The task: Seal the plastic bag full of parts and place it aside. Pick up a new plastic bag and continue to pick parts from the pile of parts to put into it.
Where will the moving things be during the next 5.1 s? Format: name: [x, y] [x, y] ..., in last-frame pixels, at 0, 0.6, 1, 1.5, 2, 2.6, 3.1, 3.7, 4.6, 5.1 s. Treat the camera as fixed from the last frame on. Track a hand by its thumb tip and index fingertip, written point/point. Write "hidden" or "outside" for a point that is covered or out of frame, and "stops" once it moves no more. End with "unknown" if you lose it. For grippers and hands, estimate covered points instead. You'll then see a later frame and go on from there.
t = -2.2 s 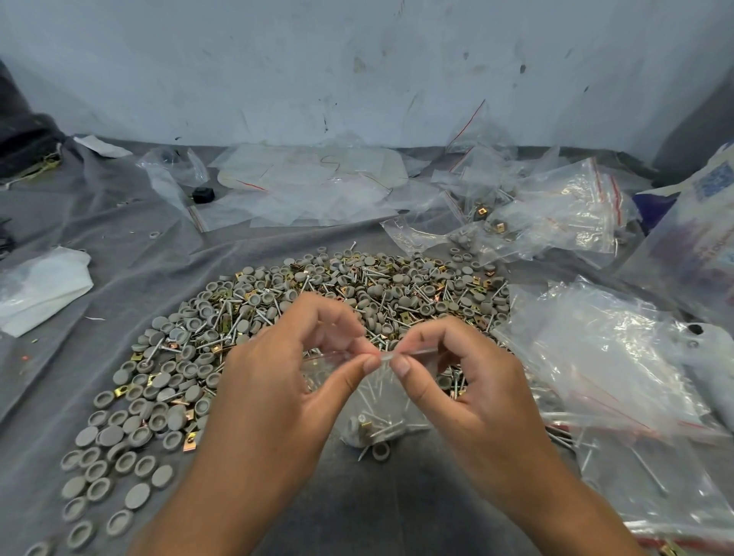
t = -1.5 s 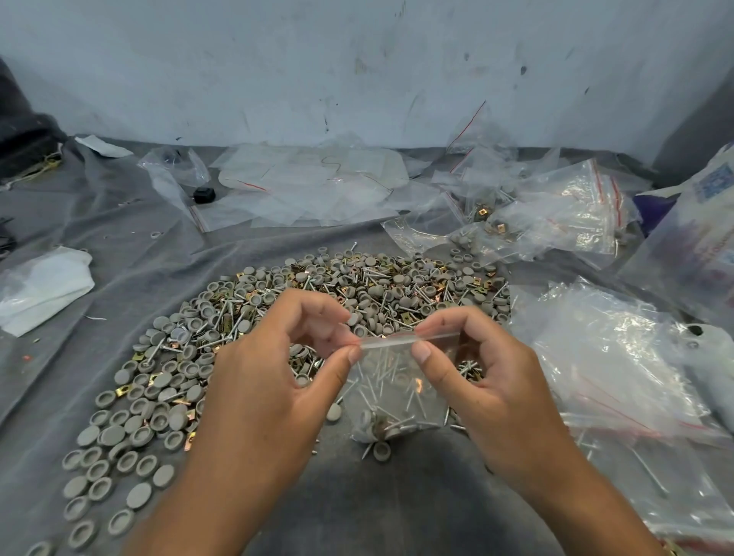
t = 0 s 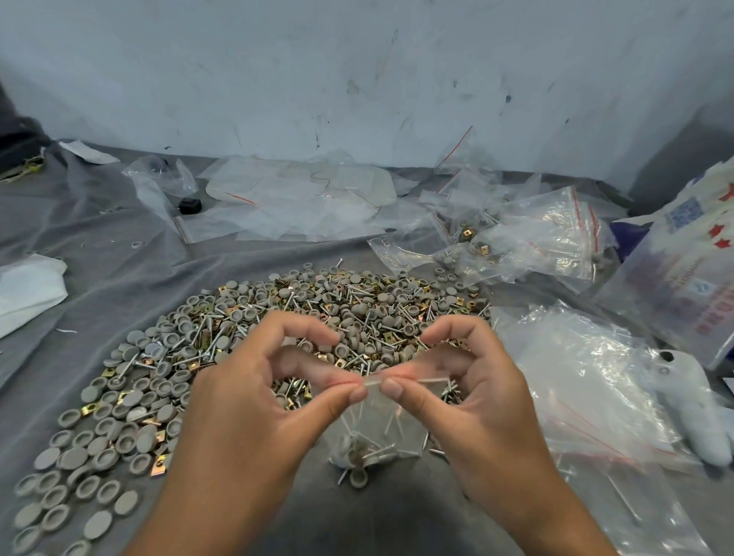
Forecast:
clear zip bag of parts: [378, 421] [384, 400] [538, 229] [544, 235] stops
clear zip bag with red strip: [631, 510] [631, 510] [631, 510] [556, 407] [402, 349] [398, 318] [315, 348] [269, 328] [260, 337] [323, 354]
left hand: [386, 392]/[341, 336] [345, 363]/[316, 303] [307, 329]/[293, 286] [374, 370]/[368, 339] [361, 365]/[369, 366] [383, 360]/[371, 342] [267, 305]/[256, 319] [271, 360]/[255, 299] [279, 356]/[260, 290] [324, 401]/[330, 317]
right hand: [381, 383]/[419, 334] [407, 336]/[408, 301] [568, 227]/[596, 207] [567, 333]/[549, 326] [472, 316]/[472, 301] [370, 348]/[375, 361] [349, 374]/[348, 378] [281, 428]/[283, 415] [277, 462]/[289, 465] [328, 369]/[331, 352]

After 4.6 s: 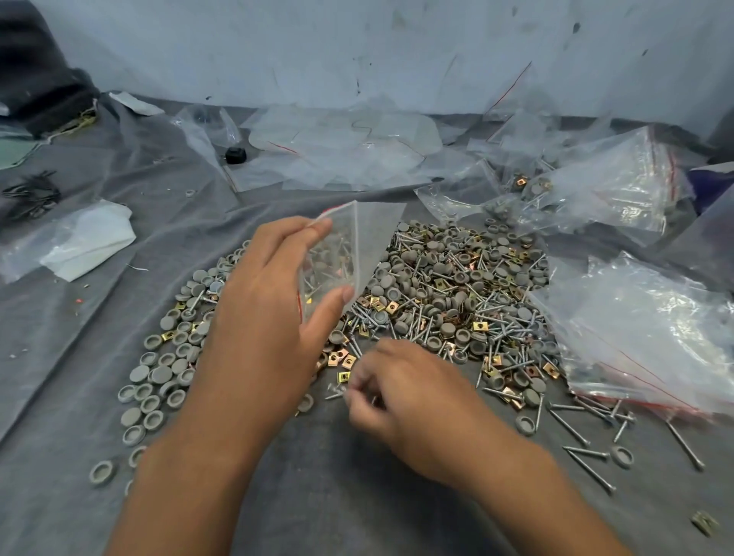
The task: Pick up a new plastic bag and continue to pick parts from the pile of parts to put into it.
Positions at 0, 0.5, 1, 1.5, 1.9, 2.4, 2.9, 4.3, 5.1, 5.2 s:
clear zip bag with red strip: [344, 254] [403, 277] [327, 249] [341, 258] [352, 260] [352, 265] [388, 274] [325, 250] [382, 269] [389, 272]
left hand: [348, 286]/[326, 222] [387, 333]/[396, 251] [307, 286]/[311, 215] [321, 303]/[326, 230] [331, 306]/[336, 234] [331, 312]/[338, 240] [370, 341]/[387, 263] [328, 290]/[310, 219] [374, 322]/[371, 247] [377, 321]/[374, 248]
right hand: [342, 387]/[351, 392] [397, 298]/[398, 284] [368, 400]/[357, 389] [353, 387]/[341, 380] [357, 379]/[344, 372] [356, 398]/[355, 391] [399, 302]/[398, 276] [363, 338]/[367, 341] [392, 289]/[390, 284] [387, 298]/[391, 275]

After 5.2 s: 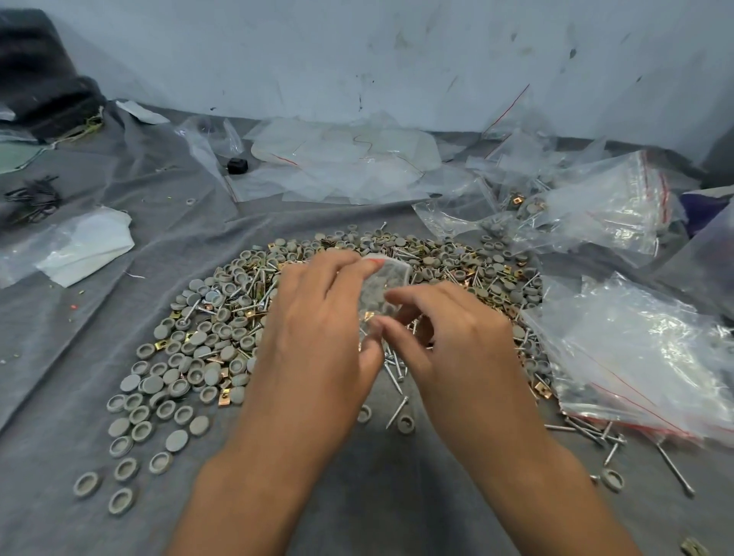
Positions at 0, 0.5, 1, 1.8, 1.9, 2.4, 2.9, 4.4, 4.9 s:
clear zip bag with red strip: [382, 292] [289, 244] [278, 253] [245, 260] [238, 262] [245, 266] [297, 298] [265, 275] [323, 301]
grey plastic cap: hidden [298, 417] [298, 417] [298, 417] [298, 417] [324, 404] hidden hidden hidden
left hand: [371, 337]/[370, 265] [296, 252]/[277, 201] [287, 277]/[263, 203] [273, 288]/[243, 215] [263, 286]/[231, 213] [277, 286]/[239, 216] [315, 330]/[302, 256] [294, 300]/[255, 230] [334, 337]/[324, 263]
right hand: [381, 315]/[386, 293] [388, 437]/[398, 403] [345, 407]/[333, 385] [302, 397]/[304, 369] [272, 430]/[282, 374] [306, 396]/[303, 373] [345, 334]/[350, 332] [283, 403]/[288, 373] [327, 305]/[332, 287]

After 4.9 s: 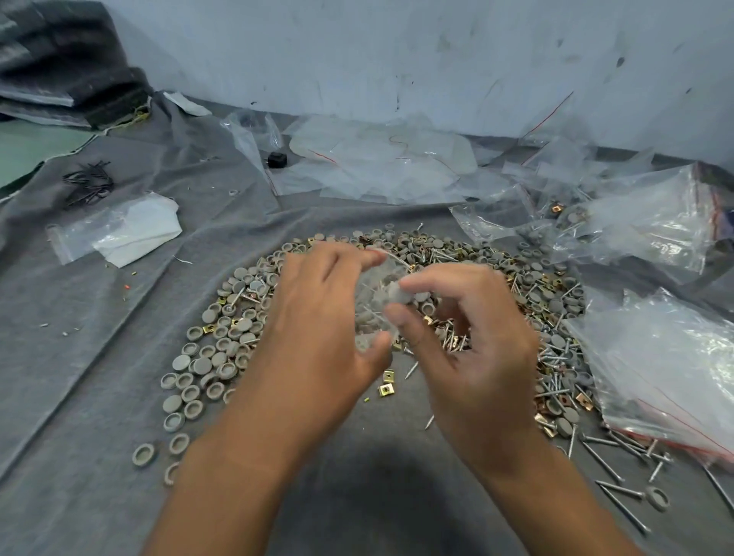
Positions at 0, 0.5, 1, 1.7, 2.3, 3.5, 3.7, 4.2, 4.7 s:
clear zip bag with red strip: [378, 296] [344, 271] [355, 279] [391, 311] [346, 274] [319, 260] stops
left hand: [389, 332]/[382, 259] [368, 302]/[342, 231] [374, 312]/[354, 238] [404, 347]/[403, 275] [366, 300]/[342, 234] [345, 279]/[320, 220] [337, 281]/[317, 223] stops
right hand: [393, 300]/[399, 282] [376, 389]/[384, 368] [387, 390]/[385, 386] [395, 315]/[403, 281] [353, 363]/[374, 347] [381, 361]/[373, 337] [365, 354]/[356, 318] [344, 349]/[347, 337] [338, 356]/[337, 344]

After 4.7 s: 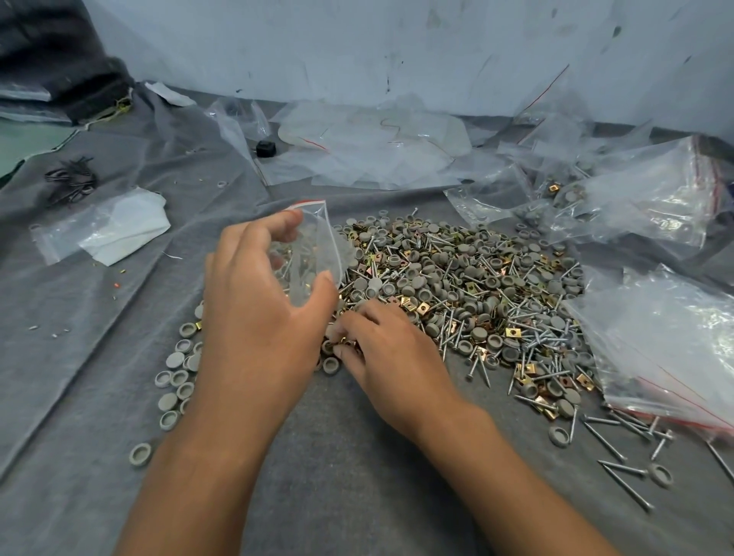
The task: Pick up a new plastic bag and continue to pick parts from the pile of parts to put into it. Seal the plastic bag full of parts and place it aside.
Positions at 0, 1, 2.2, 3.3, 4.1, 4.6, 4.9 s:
clear zip bag with red strip: [312, 252] [426, 297] [506, 336] [467, 342] [486, 344] [490, 344] [504, 329]
left hand: [329, 269]/[302, 209] [458, 317]/[451, 260] [551, 333]/[501, 257] [437, 290]/[381, 273] [477, 294]/[440, 258] [502, 325]/[442, 258] [472, 284]/[440, 211]
right hand: [334, 346]/[332, 334] [477, 250]/[465, 243] [590, 291]/[537, 276] [497, 299]/[510, 287] [491, 304]/[519, 259] [526, 296]/[562, 250] [517, 278]/[567, 234]

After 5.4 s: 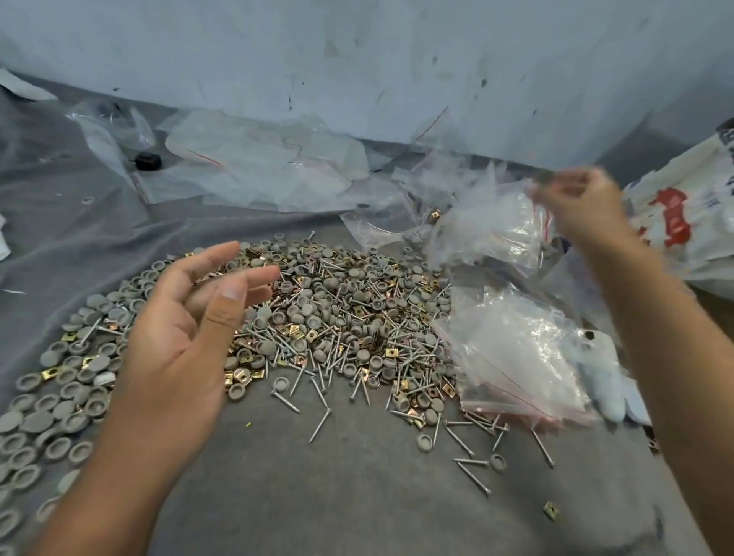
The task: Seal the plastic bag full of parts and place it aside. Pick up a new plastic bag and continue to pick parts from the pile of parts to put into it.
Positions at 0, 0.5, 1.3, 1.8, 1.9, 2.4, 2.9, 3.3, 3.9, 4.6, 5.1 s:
clear zip bag with red strip: [510, 355] [515, 348] [308, 282] [273, 274] [267, 282] [269, 305] [274, 312] [283, 320] [255, 306] [238, 323] [245, 338]
left hand: [229, 281]/[243, 250] [290, 295]/[297, 270] [274, 296]/[258, 302] [231, 299]/[274, 291] [236, 300]/[273, 296] [267, 322]/[280, 308] [281, 327]/[290, 299] [303, 333]/[305, 309] [268, 309]/[271, 267] [241, 324]/[266, 288] [284, 346]/[286, 321]
right hand: [522, 188]/[547, 179] [465, 346]/[466, 340] [350, 330]/[363, 326] [314, 351]/[322, 328] [312, 353]/[321, 332] [309, 362]/[311, 337] [323, 319]/[323, 318] [303, 334]/[305, 317] [296, 367]/[310, 354] [280, 384]/[270, 375] [272, 343]/[273, 307]

